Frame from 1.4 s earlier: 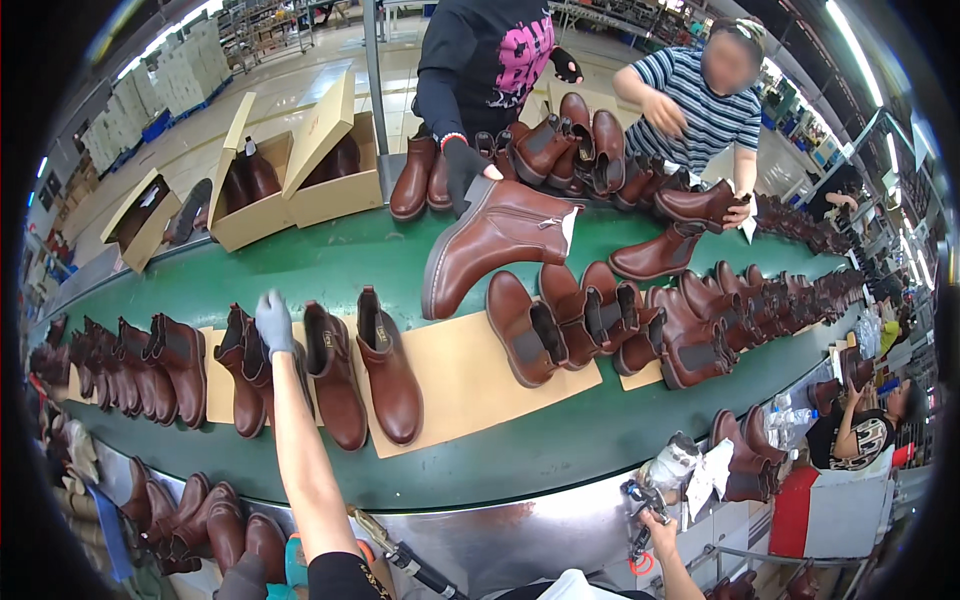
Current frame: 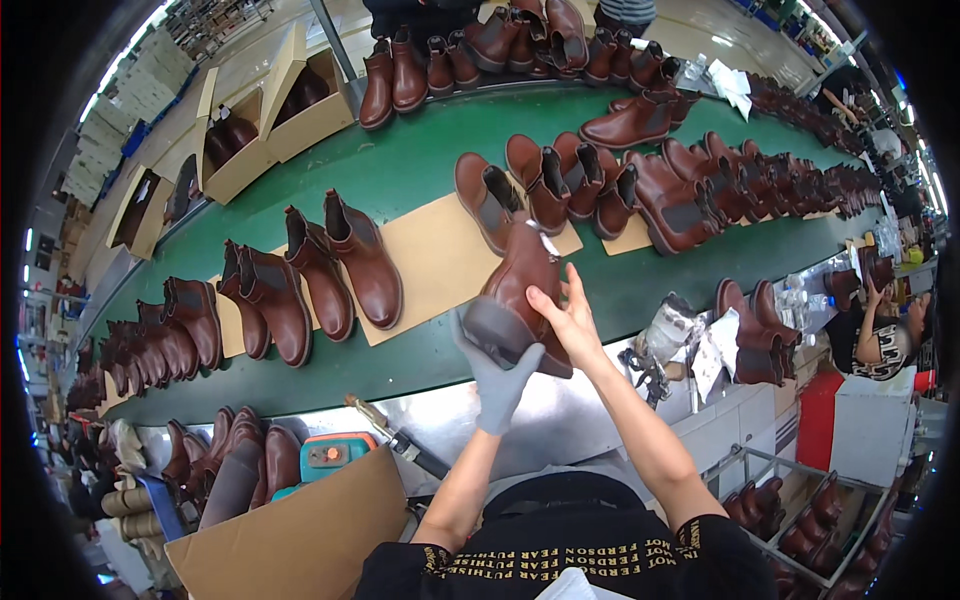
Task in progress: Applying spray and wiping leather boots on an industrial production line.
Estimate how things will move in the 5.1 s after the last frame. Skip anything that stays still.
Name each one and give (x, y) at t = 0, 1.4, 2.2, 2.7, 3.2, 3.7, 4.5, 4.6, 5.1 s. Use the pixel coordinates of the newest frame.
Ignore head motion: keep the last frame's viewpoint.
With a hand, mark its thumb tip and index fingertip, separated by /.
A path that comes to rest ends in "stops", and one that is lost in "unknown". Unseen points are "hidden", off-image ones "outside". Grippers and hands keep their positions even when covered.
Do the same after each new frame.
brown leather zip boot with white paper stuffing: (521, 297) (287, 363) (298, 348) (286, 347) (335, 333) (552, 412) (571, 402) stops
syringe with brown dye: hidden hidden hidden hidden (687, 385) (687, 356) (638, 451) (648, 454) (657, 456)
left hand: (540, 344)/(471, 309) (283, 419)/(276, 409) (291, 413)/(284, 400) (306, 383)/(282, 394) (306, 408)/(316, 373) (562, 418)/(550, 385) (574, 432)/(593, 373) (569, 432)/(573, 375) (574, 434)/(573, 375)
right hand: (531, 294)/(567, 268) (588, 377)/(591, 345) (597, 396)/(600, 362) (619, 409)/(627, 380) (682, 404)/(686, 396) (692, 382)/(697, 371) (644, 468)/(648, 441) (654, 472)/(661, 446) (664, 472)/(669, 452)

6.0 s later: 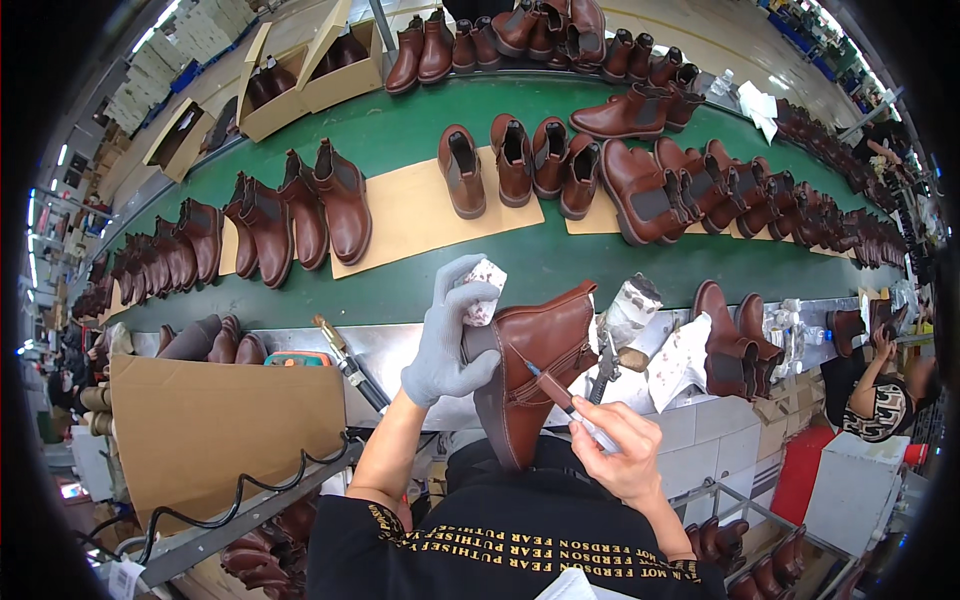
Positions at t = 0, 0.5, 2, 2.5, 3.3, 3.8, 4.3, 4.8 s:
brown leather zip boot with white paper stuffing: (530, 364) (532, 362) (530, 360) (496, 371) (443, 272) (457, 272) (453, 273) (467, 296)
syringe with brown dye: (567, 402) (568, 402) (672, 353) hidden hidden hidden hidden hidden
small stained white wiping pad: (483, 291) (485, 289) hidden hidden (418, 333) (427, 331) (425, 339) hidden
left hand: (488, 355)/(492, 292) (489, 354)/(494, 289) (487, 344)/(466, 289) (478, 356)/(455, 315) (450, 318)/(392, 281) (449, 314)/(400, 289) (456, 322)/(401, 294) (446, 339)/(404, 301)
right hand: (579, 426)/(579, 400) (580, 425)/(582, 400) (668, 367)/(686, 356) (580, 360)/(600, 325) (550, 366)/(565, 325) (523, 590)/(477, 582) (524, 593)/(534, 580) (552, 357)/(567, 317)

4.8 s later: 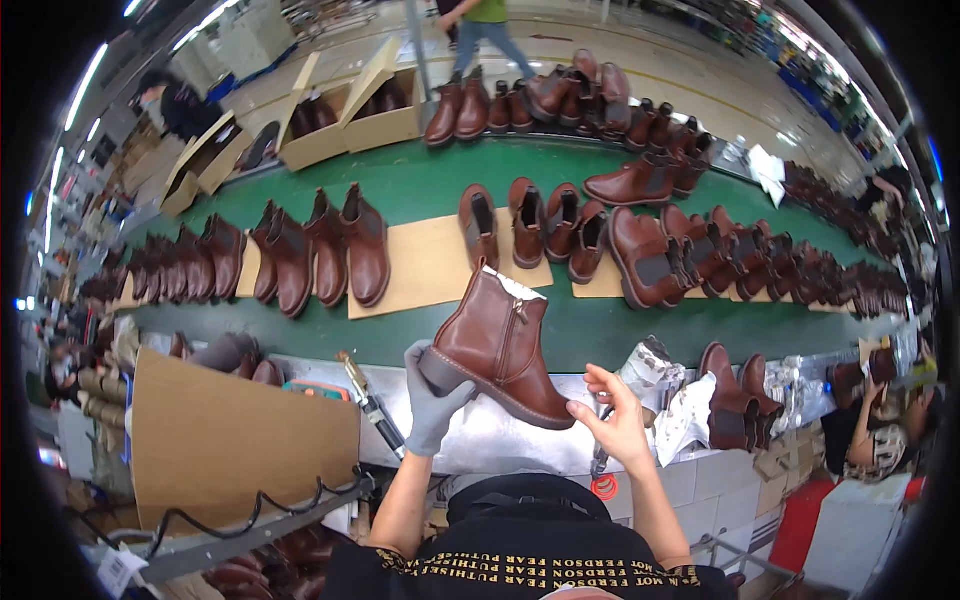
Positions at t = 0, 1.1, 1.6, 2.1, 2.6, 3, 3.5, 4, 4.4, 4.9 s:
brown leather zip boot with white paper stuffing: (497, 348) hidden hidden (841, 395) (809, 382) (825, 382) (825, 382) (825, 382) hidden hidden
brown leather ankle boot: (478, 225) (478, 225) (478, 225) (478, 225) (478, 225) (478, 225) (460, 221) (477, 376) (475, 393) (527, 381)
brown leather ankle boot: (526, 222) (526, 222) (526, 222) (526, 222) (526, 222) (526, 222) (503, 216) (525, 382) (519, 390) (554, 338)
left hand: (474, 387)/(436, 349) (509, 375)/(525, 391) (516, 366)/(528, 378) (468, 485)/(491, 489) (478, 508)/(475, 510) (495, 280)/(502, 229) (498, 237)/(494, 230) (512, 454)/(508, 451) (423, 379)/(453, 394) (445, 329)/(484, 347)

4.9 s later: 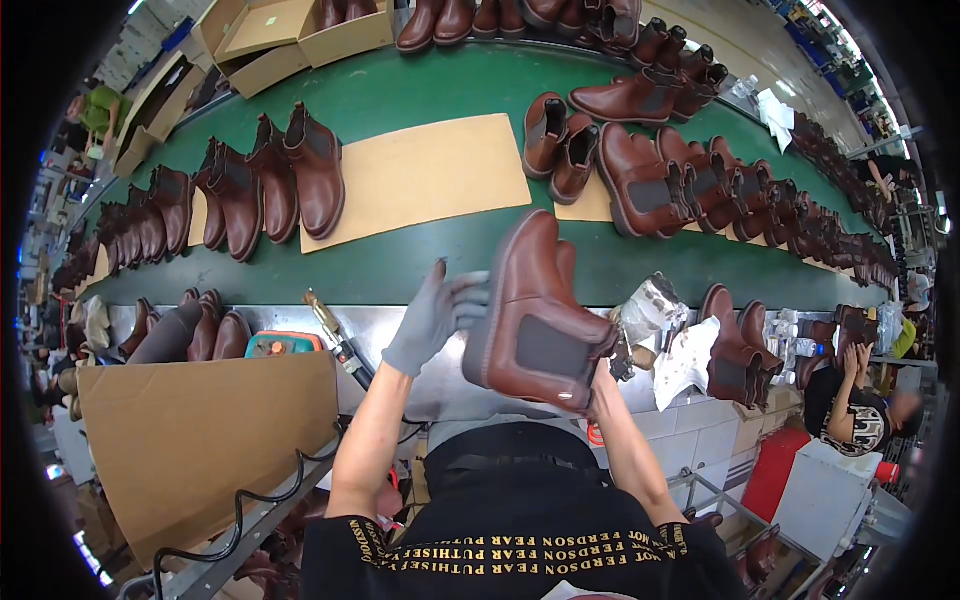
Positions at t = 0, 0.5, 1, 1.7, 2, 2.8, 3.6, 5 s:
brown leather ankle boot: (533, 318) (489, 313) (451, 334) (469, 340) (457, 338) (466, 348) (459, 259) (466, 347)
brown leather ankle boot: (564, 270) (469, 251) (565, 333) (527, 339) (535, 337) (550, 343) (510, 245) (518, 344)
left hand: (443, 262)/(488, 280) (469, 321)/(491, 312) (452, 337)/(470, 320) (492, 312)/(447, 277) (470, 298)/(451, 274) (473, 294)/(460, 270) (425, 273)/(470, 267) (480, 304)/(443, 282)
right hand: (588, 312)/(554, 313) (581, 288)/(556, 281) (570, 313)/(533, 317) (526, 305)/(563, 274) (522, 305)/(554, 266) (525, 296)/(548, 257) (556, 268)/(541, 262) (504, 310)/(545, 269)

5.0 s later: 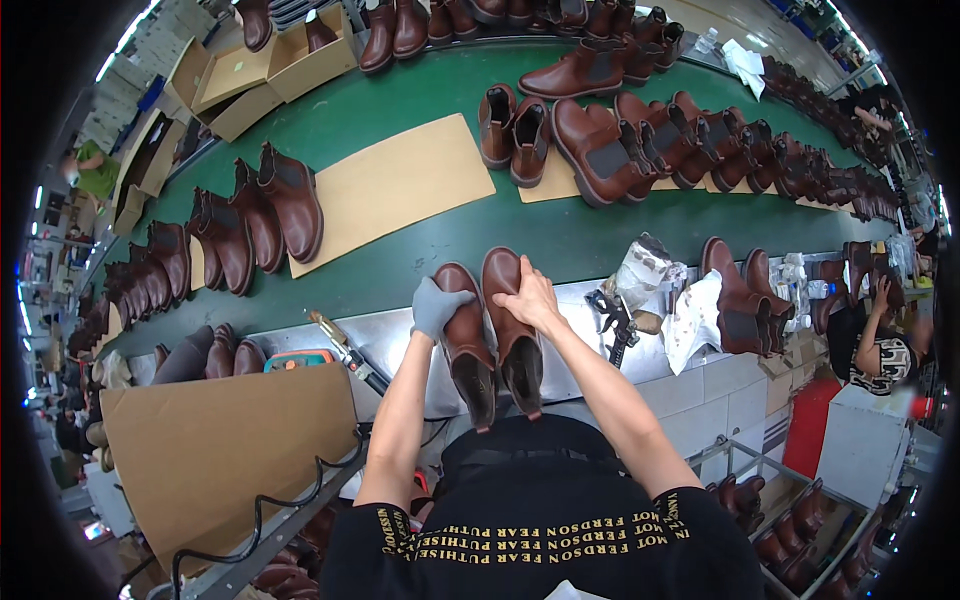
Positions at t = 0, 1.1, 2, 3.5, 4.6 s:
brown leather ankle boot: (465, 342) (475, 327) (466, 314) hidden hidden
brown leather ankle boot: (513, 330) (537, 318) (525, 338) hidden hidden
spray gun with white-wrapped cup: (631, 292) (631, 302) (531, 250) (572, 265) (595, 253)
left hand: (471, 297)/(434, 282) (474, 279)/(486, 267) (472, 265)/(483, 252) unknown
right hand: (494, 298)/(529, 254) (605, 345)/(610, 346) (523, 325)/(534, 327) (548, 339)/(553, 357) (558, 324)/(566, 313)

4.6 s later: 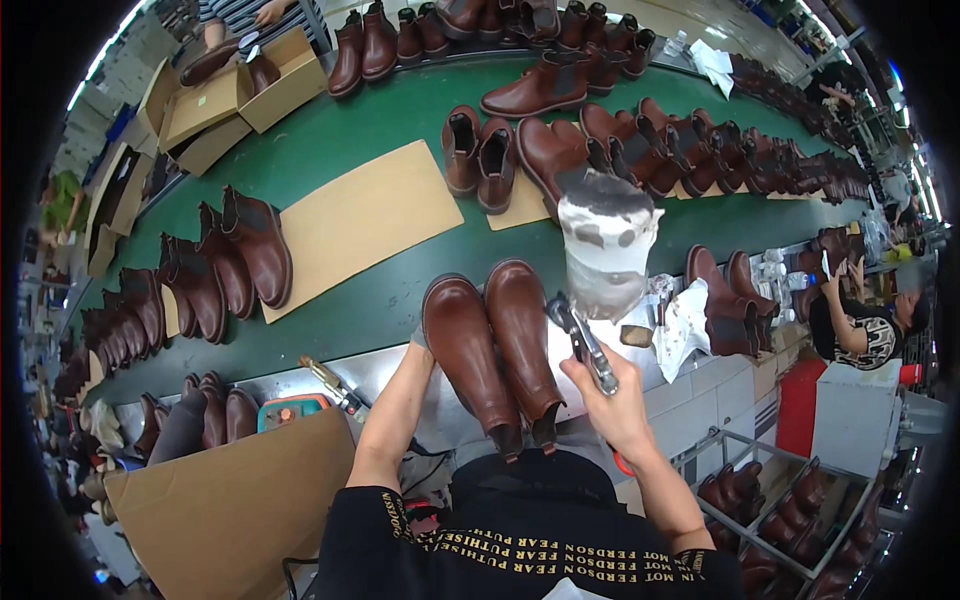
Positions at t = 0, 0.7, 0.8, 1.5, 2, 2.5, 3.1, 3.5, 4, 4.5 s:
brown leather ankle boot: hidden hidden hidden hidden hidden (459, 351) (487, 367) (468, 356) (470, 380) (468, 354)
brown leather ankle boot: hidden hidden hidden hidden hidden (512, 340) (537, 354) (527, 350) (518, 362) (520, 330)
spray gun with white-wrapped cup: (597, 288) (599, 301) (578, 287) (574, 290) (578, 261) (603, 280) (615, 306) stops
right hand: (565, 363)/(570, 348) (579, 366)/(590, 377) (567, 360)/(578, 372) (574, 369)/(578, 336) (577, 338)/(586, 333) (586, 341)/(593, 363) (594, 342)/(601, 346) (571, 368)/(576, 349) (556, 378)/(549, 358) (585, 329)/(587, 335)

